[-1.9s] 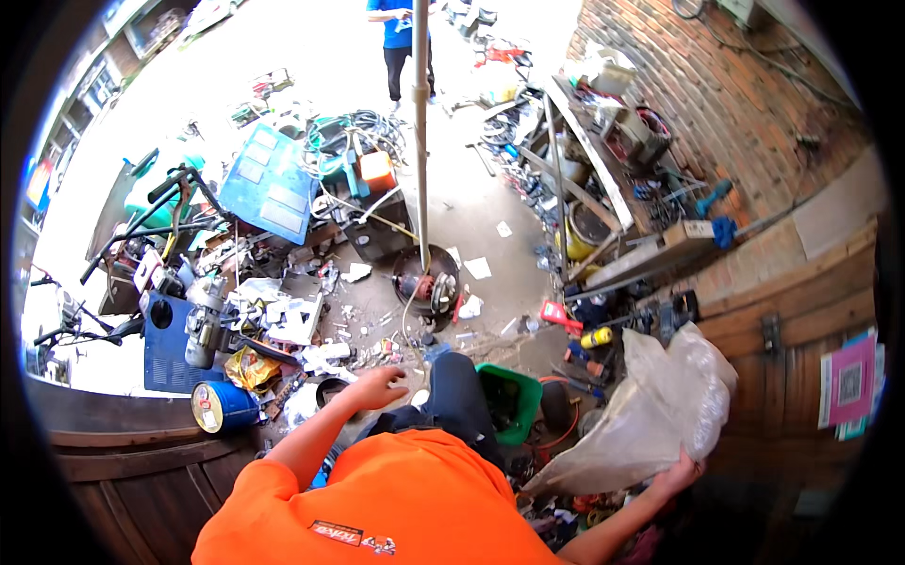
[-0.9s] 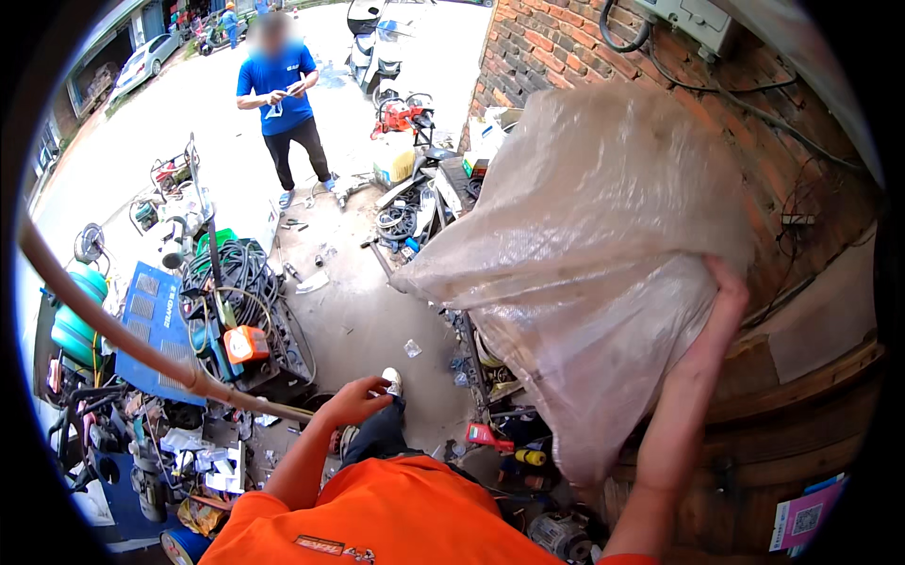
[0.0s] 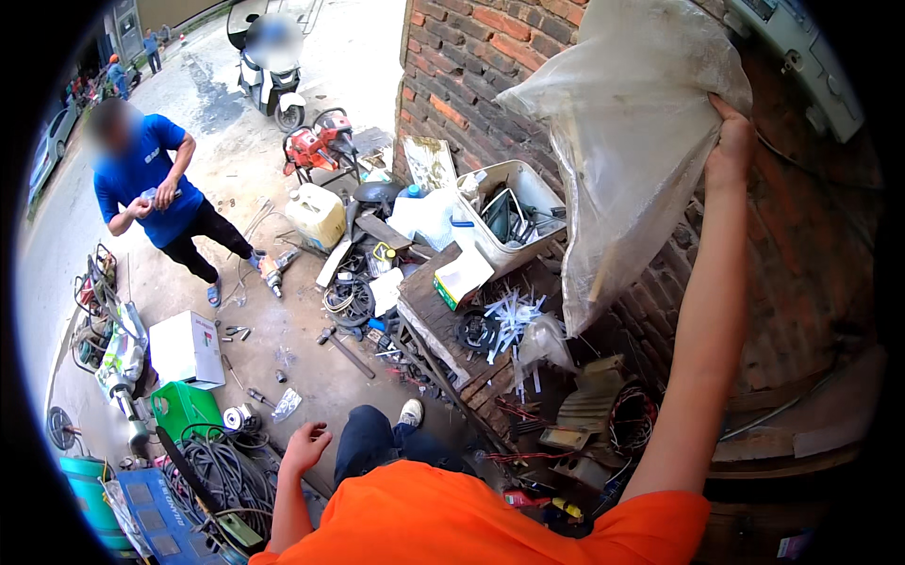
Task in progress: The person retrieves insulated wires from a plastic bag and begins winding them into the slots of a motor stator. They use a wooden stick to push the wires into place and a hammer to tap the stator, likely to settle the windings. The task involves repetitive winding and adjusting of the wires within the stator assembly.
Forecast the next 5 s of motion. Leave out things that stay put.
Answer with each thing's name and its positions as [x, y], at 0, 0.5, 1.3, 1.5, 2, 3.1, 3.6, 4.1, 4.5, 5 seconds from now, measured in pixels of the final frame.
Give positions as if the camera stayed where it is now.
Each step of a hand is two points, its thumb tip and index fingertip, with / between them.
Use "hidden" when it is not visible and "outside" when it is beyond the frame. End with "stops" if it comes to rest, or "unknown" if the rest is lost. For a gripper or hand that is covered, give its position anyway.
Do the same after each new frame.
translucent woven plastic sack: [636, 141] [647, 232] [548, 277] [544, 293] [542, 272] [492, 294] [503, 299] [511, 308] stops
left hand: [327, 435]/[323, 426] [357, 323]/[359, 319] [444, 277]/[450, 258] [488, 286]/[497, 254] [458, 263]/[471, 230] [380, 226]/[382, 195] [525, 313]/[543, 263] [513, 258]/[514, 267] [489, 221]/[482, 212] [509, 322]/[499, 270]
right hand: [715, 90]/[718, 82] [727, 145]/[739, 149] [490, 308]/[523, 282] [456, 328]/[469, 312] [477, 330]/[498, 293] [606, 337]/[596, 319] [570, 333]/[600, 326] [587, 306]/[596, 297] [549, 381]/[549, 379] [549, 303]/[557, 293]

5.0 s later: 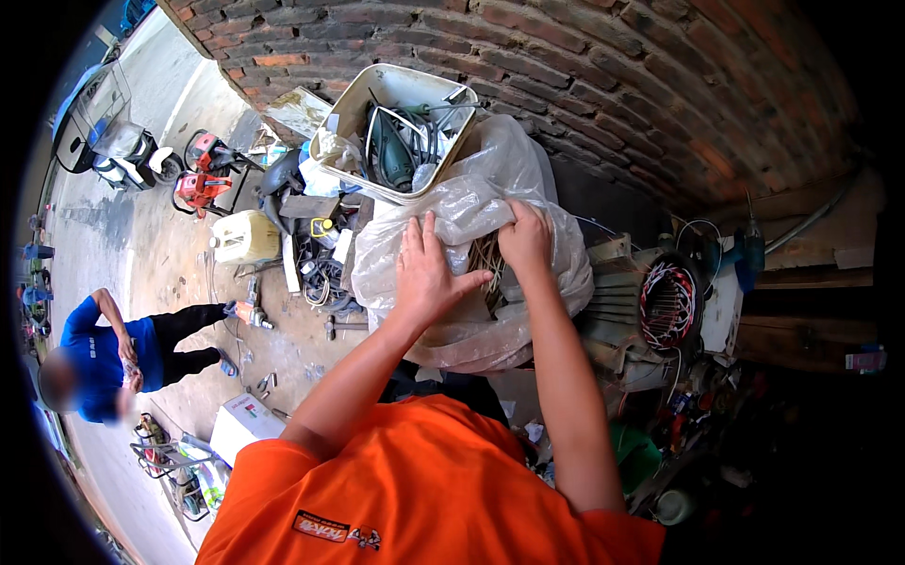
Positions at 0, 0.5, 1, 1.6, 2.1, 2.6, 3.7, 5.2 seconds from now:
translucent woven plastic sack: [474, 254] [457, 242] [476, 256] [473, 269] [467, 275] [464, 268] [478, 247] [489, 240]
left hand: [473, 270]/[427, 218] [389, 242]/[384, 232] [430, 323]/[426, 250] [413, 309]/[386, 291] [383, 326]/[383, 309] [405, 363]/[402, 359] [488, 169]/[480, 159] [505, 169]/[515, 157]
right hand: [507, 213]/[512, 195] [515, 156]/[527, 159] [491, 339]/[512, 310] [502, 328]/[522, 324] [529, 337]/[522, 327] [495, 261]/[505, 246] [525, 179]/[525, 170] [528, 187]/[527, 170]

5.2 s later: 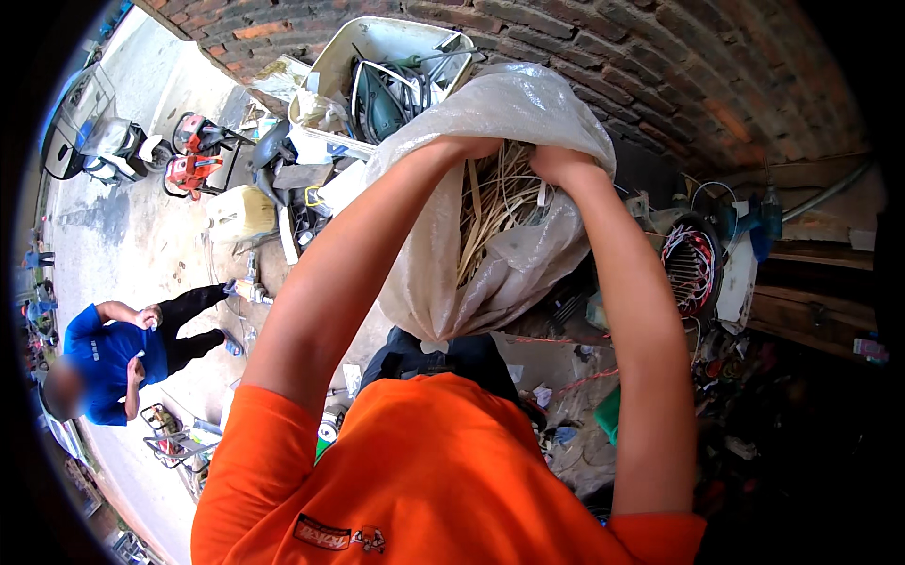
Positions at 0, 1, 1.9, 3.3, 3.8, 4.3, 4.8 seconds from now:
thin cream insulation sleeve: hidden [642, 232] [677, 429] [689, 362] [719, 282] [702, 268] [689, 275]
thick cream insulation sleeve: hidden hidden hidden [730, 354] [735, 247] [697, 258] [691, 228]
left hand: [508, 118]/[518, 105] [493, 226]/[486, 201] [537, 137]/[532, 113] [676, 435]/[683, 413] [635, 414]/[642, 391] [632, 404]/[635, 395] [674, 381]/[670, 376]
right hand: [533, 140]/[531, 121] [765, 287]/[774, 285] [667, 511]/[666, 513] [691, 425]/[689, 419] [717, 310]/[716, 307] [694, 294]/[687, 291] [670, 292]/[671, 292]

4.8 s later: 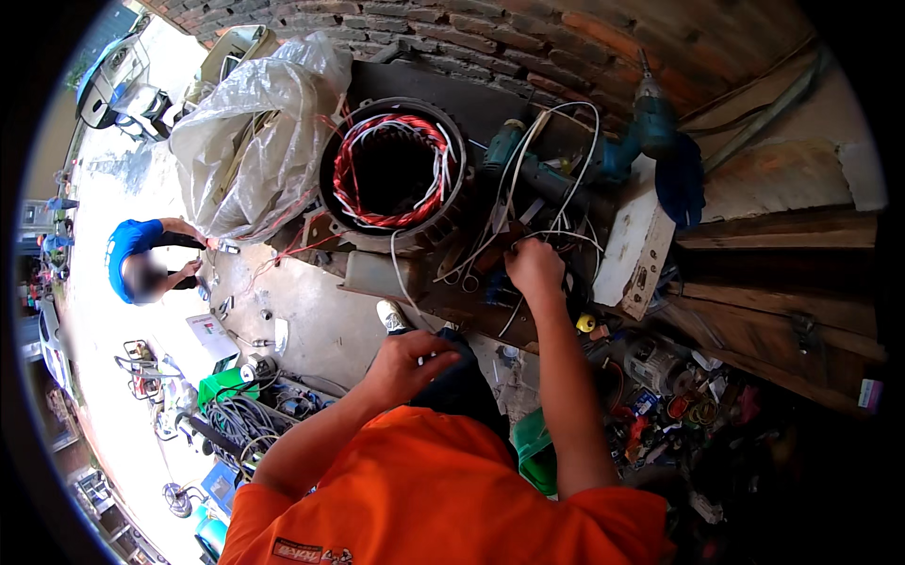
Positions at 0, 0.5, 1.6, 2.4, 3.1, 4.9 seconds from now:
thin cream insulation sleeve: [549, 234] [579, 260] [469, 280] [441, 317] [596, 257] [486, 354]
stator lead wire with white sleeve: [402, 285] [388, 273] [390, 232] [380, 251] [353, 268] [353, 268]
left hand: [452, 358]/[451, 350] [419, 340]/[418, 328] [409, 268]/[423, 283] [375, 279]/[386, 271] [488, 296]/[487, 295] [469, 357]/[470, 349]
right hand: [510, 252]/[520, 255] [566, 294]/[565, 287] [420, 308]/[439, 302] [445, 343]/[451, 338] [571, 295]/[577, 286] [496, 350]/[490, 339]

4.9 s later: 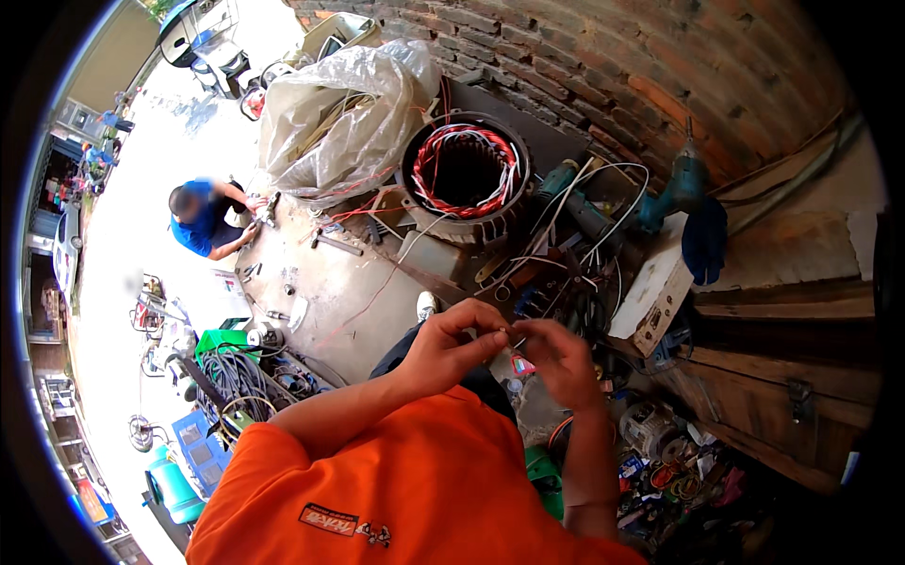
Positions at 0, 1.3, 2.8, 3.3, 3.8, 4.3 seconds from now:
thin cream insulation sleeve: [512, 343] [684, 425] [630, 417] [555, 334] [526, 287] [528, 278]
stator lead wire with white sleeve: [413, 243] [539, 290] [530, 281] [498, 261] [492, 241] [503, 252]
left hand: [498, 339]/[501, 332] [581, 349]/[607, 344] [537, 318]/[559, 300] [498, 287]/[506, 270] [482, 243]/[495, 233] [486, 246]/[502, 231]
right hand: [521, 344]/[517, 335] [650, 409]/[671, 391] [597, 376]/[616, 373] [529, 304]/[536, 300] [512, 275]/[522, 270] [499, 256]/[507, 249]

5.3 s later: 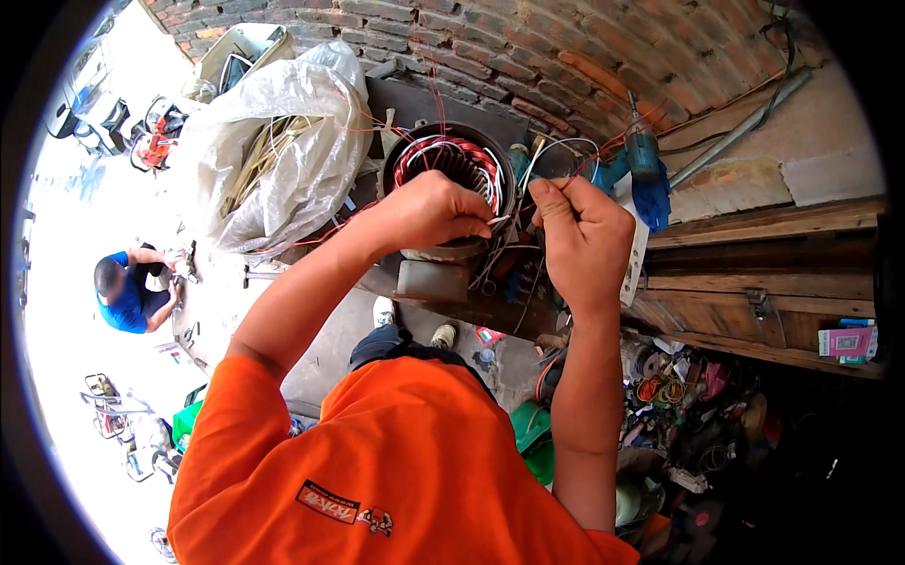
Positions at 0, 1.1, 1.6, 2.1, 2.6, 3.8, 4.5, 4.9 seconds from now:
thin cream insulation sleeve: [495, 222] [430, 231] [497, 241] [504, 234] stops
stator lead wire with white sleeve: [512, 216] [431, 220] [519, 240] [533, 230] [538, 225] [546, 243] [535, 248] [529, 253]
left hand: [483, 235]/[484, 222] [387, 255]/[395, 248] [416, 339]/[391, 320] [475, 341]/[481, 329] [469, 341]/[483, 333] [432, 313]/[421, 304] [406, 306]/[406, 301] [418, 301]/[404, 298]
right hand: [536, 181]/[541, 196] [448, 222]/[431, 209] [529, 290]/[514, 282] [511, 278]/[502, 274] [514, 281]/[506, 278] [502, 297]/[490, 288] [487, 293]/[472, 285] [487, 292]/[467, 282]

